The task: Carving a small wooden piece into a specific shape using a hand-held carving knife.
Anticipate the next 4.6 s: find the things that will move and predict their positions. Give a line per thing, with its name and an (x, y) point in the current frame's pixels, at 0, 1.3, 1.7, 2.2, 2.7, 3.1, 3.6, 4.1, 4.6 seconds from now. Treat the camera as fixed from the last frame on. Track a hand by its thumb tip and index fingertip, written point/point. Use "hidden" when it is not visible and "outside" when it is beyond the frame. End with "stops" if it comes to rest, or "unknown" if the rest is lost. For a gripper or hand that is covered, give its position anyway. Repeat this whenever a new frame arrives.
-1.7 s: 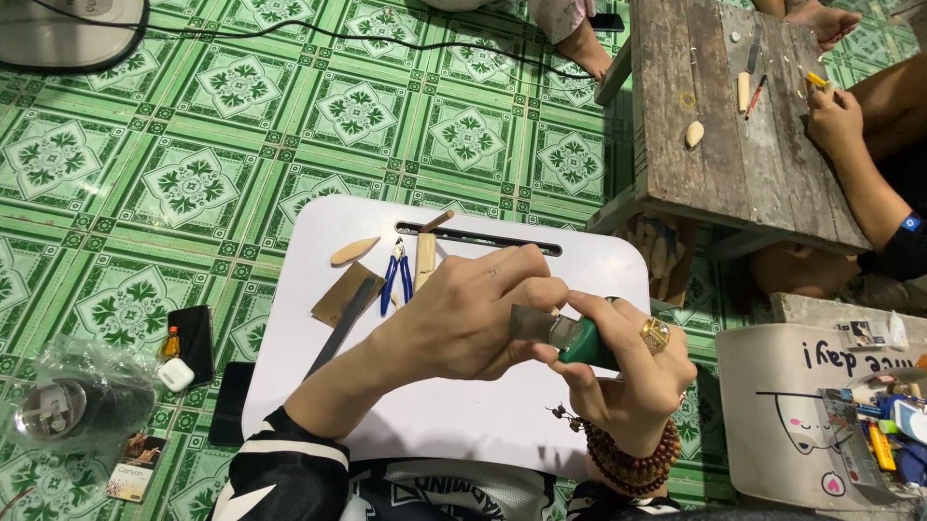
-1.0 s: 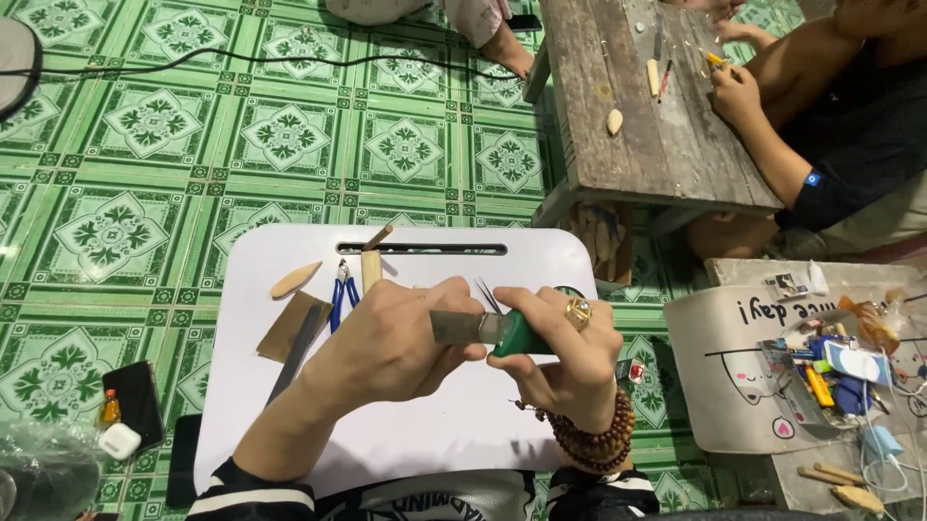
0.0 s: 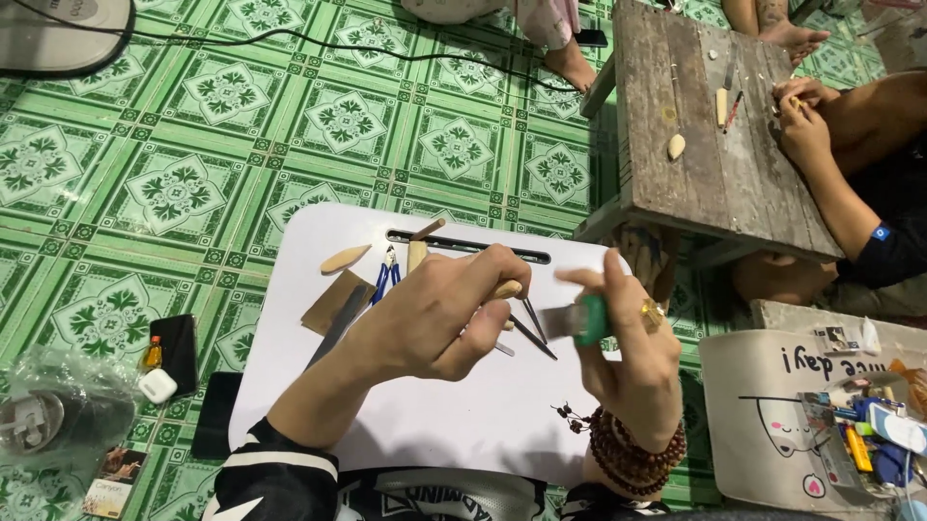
green-handled carving knife: (579, 320) (542, 324) (537, 329) (549, 320) (573, 277) (484, 381) (450, 381) stops
small pale wooden carving piece: (504, 289) (518, 303) (518, 309) (522, 293) (470, 256) (435, 365) (419, 369) (414, 372) (414, 378)
left hand: (498, 309)/(516, 288) (537, 346)/(523, 311) (540, 352)/(518, 314) (495, 327)/(530, 294) (474, 276)/(489, 247) (441, 368)/(443, 353) (438, 371)/(440, 360) stops
right hand: (574, 315)/(604, 251) (539, 347)/(566, 288) (535, 355)/(560, 291) (545, 340)/(570, 281) (554, 315)/(567, 258) (481, 397)/(488, 360) (460, 400)/(450, 371) (458, 406)/(445, 373) (456, 405)/(444, 376)

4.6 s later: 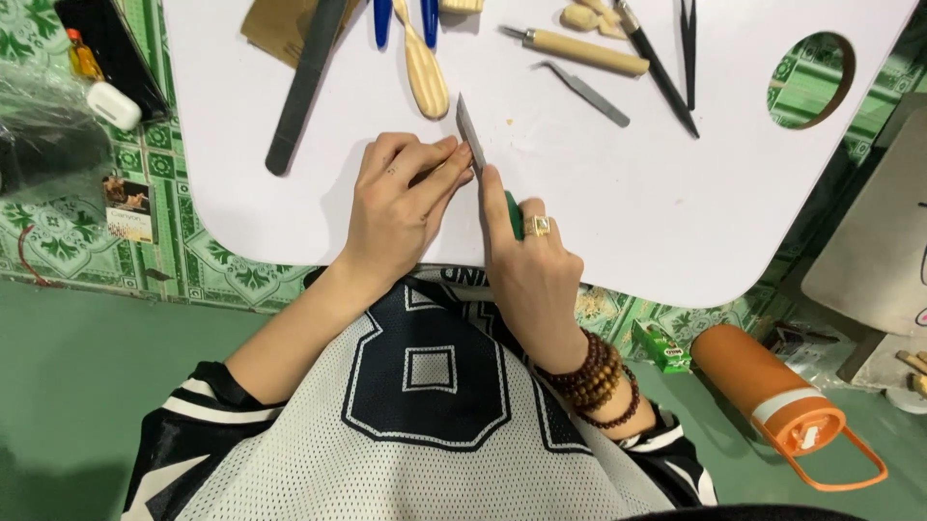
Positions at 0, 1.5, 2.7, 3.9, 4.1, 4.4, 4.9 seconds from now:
green-handled carving knife: (490, 177) (542, 216) (550, 279) (542, 268) (595, 243) (612, 241) (564, 270)
small pale wooden carving piece: (432, 171) (454, 186) (539, 250) (529, 246) (508, 267) (515, 243) (510, 252)
left hand: (472, 166)/(474, 150) (474, 191)/(474, 158) (548, 299)/(558, 227) (541, 297)/(545, 230) (534, 292)/(539, 247) (528, 255)/(551, 229) (541, 275)/(574, 220)
right hand: (499, 210)/(485, 164) (539, 249)/(541, 205) (528, 310)/(564, 248) (525, 303)/(555, 238) (553, 271)/(587, 235) (588, 274)/(599, 233) (538, 296)/(564, 247)

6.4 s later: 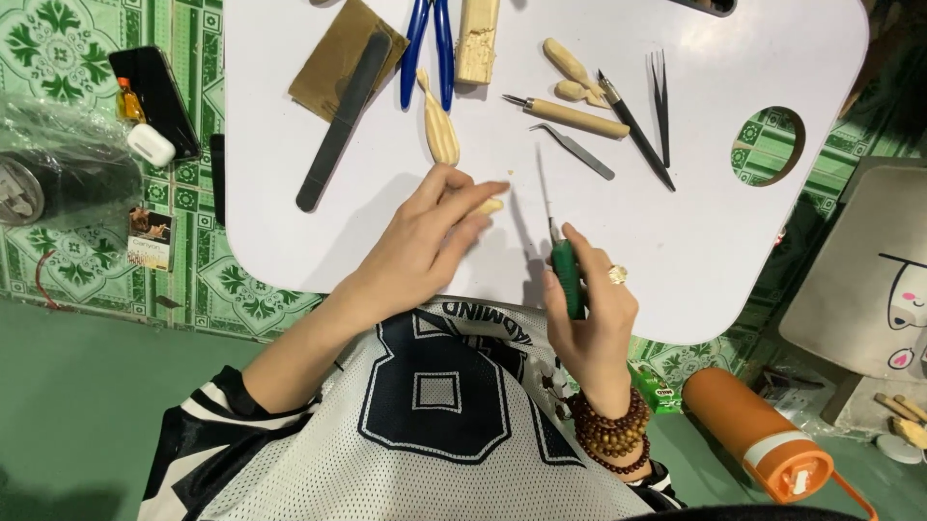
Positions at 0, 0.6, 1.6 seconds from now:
green-handled carving knife: (556, 236) (479, 246) (480, 255)
small pale wooden carving piece: (484, 208) (451, 216) hidden
left hand: (486, 221)/(502, 184) (457, 220)/(439, 229) (446, 227)/(437, 225)
right hand: (547, 269)/(565, 226) (488, 281)/(493, 234) (489, 287)/(492, 244)

